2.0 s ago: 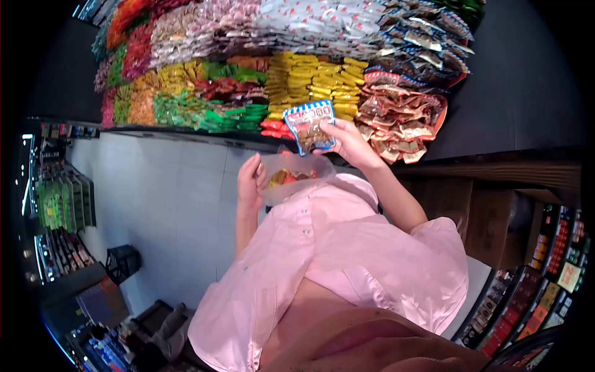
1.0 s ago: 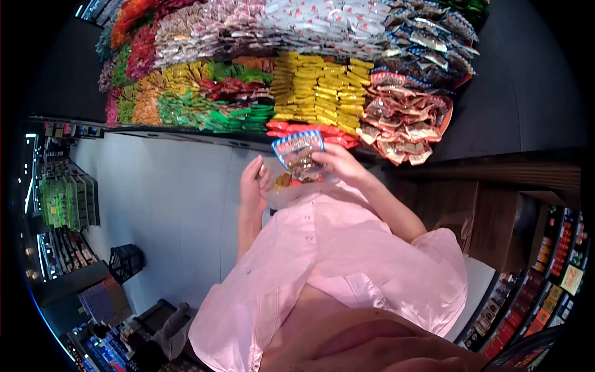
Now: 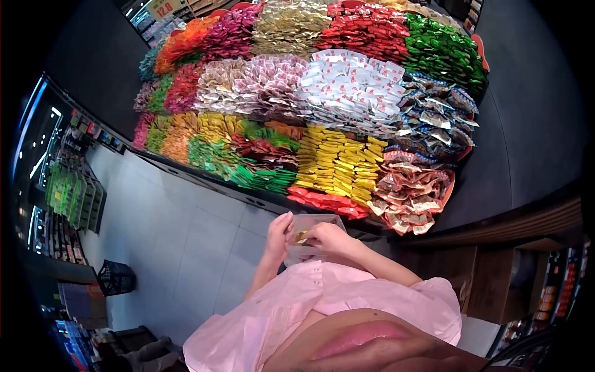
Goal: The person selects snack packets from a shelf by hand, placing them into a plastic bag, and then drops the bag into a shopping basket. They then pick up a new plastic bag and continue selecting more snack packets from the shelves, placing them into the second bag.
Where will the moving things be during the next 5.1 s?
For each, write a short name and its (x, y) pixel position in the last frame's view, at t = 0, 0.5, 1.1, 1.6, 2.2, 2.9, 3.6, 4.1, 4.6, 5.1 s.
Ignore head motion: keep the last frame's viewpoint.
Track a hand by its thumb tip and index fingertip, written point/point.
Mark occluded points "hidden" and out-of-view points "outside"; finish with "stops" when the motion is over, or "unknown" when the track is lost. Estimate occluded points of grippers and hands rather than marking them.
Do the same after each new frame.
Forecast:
clear plastic bag of assorted colorful snacks: (309, 237) (308, 237) (288, 240) (245, 239) (179, 230) (152, 200) (137, 173) (116, 175) (106, 170) (101, 157)
left hand: (288, 213)/(288, 227) (283, 214)/(282, 229) (253, 223)/(256, 236) (214, 229)/(217, 240) (160, 228)/(163, 237) (147, 194)/(146, 203) (135, 172)/(136, 175) (115, 175)/(115, 180) (104, 166)/(104, 171) (98, 158)/(98, 158)
right hand: (312, 242)/(306, 238) (329, 224)/(328, 212) (313, 226)/(322, 229) (260, 228)/(272, 233) (186, 217)/(199, 218) (150, 194)/(157, 200) (130, 168)/(133, 173) (114, 168)/(117, 174) (110, 165)/(109, 177) (106, 157)/(103, 161)

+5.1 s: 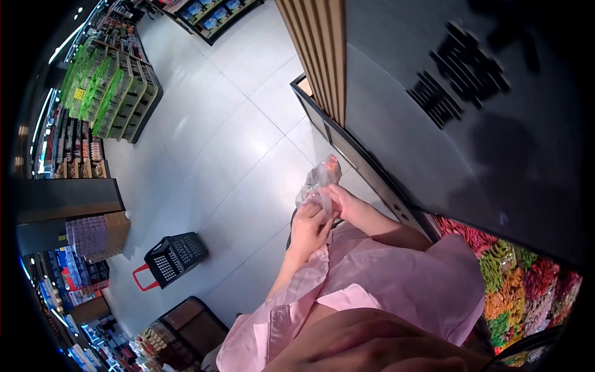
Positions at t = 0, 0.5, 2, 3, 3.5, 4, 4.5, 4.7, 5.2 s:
clear plastic bag of assorted colorful snacks: (318, 189) (258, 103) outside outside outside outside outside (478, 9) (469, 27)
left hand: (333, 218)/(326, 218) (220, 107)/(230, 113) outside outside outside outside outside outside outside
right hand: (325, 183)/(311, 192) (234, 83)/(234, 90) outside outside outside outside outside (484, 2)/(484, 4) (479, 25)/(477, 26)

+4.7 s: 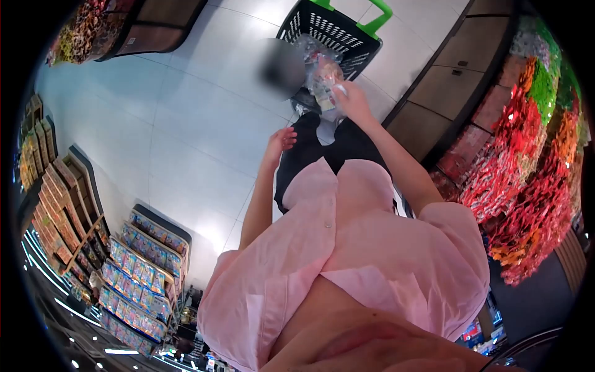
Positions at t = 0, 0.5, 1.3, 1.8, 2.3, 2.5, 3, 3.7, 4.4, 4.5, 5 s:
clear plastic bag of assorted colorful snacks: (326, 89) (293, 66) (302, 59) (302, 59) (302, 59) (302, 59) (302, 59) (302, 59) hidden hidden hidden
clear plastic bag: hidden (319, 50) (322, 68) (324, 61) (348, 27) (390, 24) (426, 117) (469, 159) (518, 181) (517, 183) (522, 149)
left hand: (284, 127)/(293, 128) (268, 146)/(275, 147) (271, 145)/(275, 147) (277, 135)/(280, 137) (343, 84)/(323, 57) (351, 67)/(347, 66) (412, 105)/(403, 113) (457, 138)/(447, 136) (515, 151)/(514, 150) (516, 161)/(517, 159) (540, 143)/(537, 133)
right hand: (336, 89)/(337, 87) (295, 52)/(298, 53) (328, 63)/(328, 60) (324, 67)/(322, 64) (373, 53)/(354, 45) (410, 60)/(392, 46) (417, 136)/(428, 107) (474, 174)/(474, 165) (514, 198)/(518, 197) (514, 188)/(516, 185) (512, 138)/(523, 132)

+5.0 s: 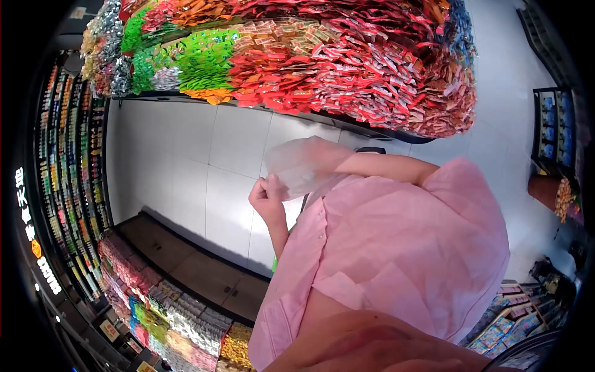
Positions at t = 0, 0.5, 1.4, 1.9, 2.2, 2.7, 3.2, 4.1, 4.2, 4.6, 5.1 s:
clear plastic bag: (302, 166) (272, 165) (288, 154) (311, 150) (323, 148) (345, 147) (346, 154) (353, 144) (355, 142) (358, 131) (357, 129)
orange snack packet with blue ends: hidden hidden hidden hidden hidden hidden hidden hidden hidden (483, 12) (400, 85)
left hand: (274, 174)/(273, 195) (253, 167)/(250, 170) (253, 137)/(263, 143) (272, 137)/(282, 141) (285, 137)/(295, 142) (311, 132)/(316, 138) (310, 150)/(318, 155) (321, 142)/(328, 148) (321, 138)/(328, 145) (323, 125)/(333, 132) (323, 120)/(332, 123)
right hand: (304, 175)/(284, 162) (292, 184)/(290, 170) (349, 144)/(355, 139) (392, 104)/(394, 94) (417, 92)/(420, 84) (457, 62)/(456, 59) (461, 10)/(463, 9) outside outside (493, 19)/(494, 14) (419, 81)/(415, 67)

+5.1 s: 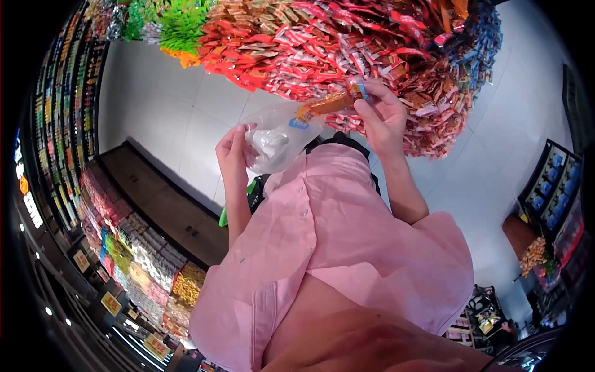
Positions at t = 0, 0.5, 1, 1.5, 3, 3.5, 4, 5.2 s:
clear plastic bag: (277, 137) (243, 152) (222, 160) (231, 157) (288, 156) (287, 151) (269, 150) (232, 163)
orange snack packet with blue ends: (327, 105) (248, 143) (240, 154) (235, 162) (310, 162) (308, 156) (269, 151) hidden
brown snack packet with clear edges: hidden hidden hidden hidden (473, 80) (485, 76) (432, 98) (250, 153)
left hand: (239, 126)/(254, 126) (211, 138)/(228, 135) (200, 145)/(216, 142) (196, 139)/(212, 135) (229, 160)/(253, 148) (233, 153)/(257, 143) (228, 134)/(251, 129) (213, 149)/(237, 145)
right hand: (358, 103)/(359, 85) (273, 135)/(262, 136) (241, 152)/(236, 150) (258, 172)/(262, 167) (465, 74)/(469, 80) (495, 82)/(495, 85) (452, 120)/(455, 114) (256, 159)/(250, 153)

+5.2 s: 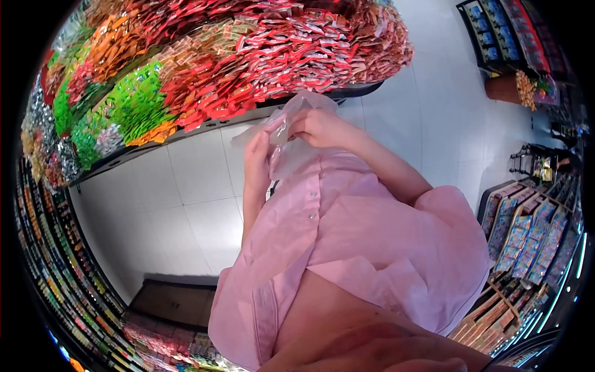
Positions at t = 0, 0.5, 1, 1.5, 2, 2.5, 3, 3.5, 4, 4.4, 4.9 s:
clear plastic bag: (290, 135) (286, 133) (288, 122) (297, 120) (305, 123) (303, 119) (297, 129) (278, 146) (264, 162) (253, 167) (246, 155)
brown snack packet with clear edges: (291, 136) (293, 135) (288, 124) (303, 119) (307, 123) (306, 119) (297, 130) hidden hidden hidden hidden
red-orange snack packet: hidden hidden hidden hidden (363, 2) (377, 31) (322, 76) (285, 130) (269, 165) (259, 169) (253, 156)
left hand: (263, 129)/(282, 119) (248, 132)/(267, 119) (243, 131)/(259, 114) (252, 133)/(265, 116) (263, 142)/(274, 122) (261, 131)/(275, 115) (258, 132)/(273, 117) (242, 149)/(258, 130) (233, 168)/(248, 147) (210, 174)/(221, 151) (203, 173)/(208, 148)
right hand: (300, 137)/(291, 135) (302, 132)/(296, 128) (359, 52)/(359, 53) (367, 10)/(379, 5) outside/(366, 1) (386, 20)/(376, 14) (325, 74)/(309, 62) (300, 137)/(287, 130) (272, 169)/(267, 164) (290, 166)/(288, 162) (277, 145)/(281, 140)

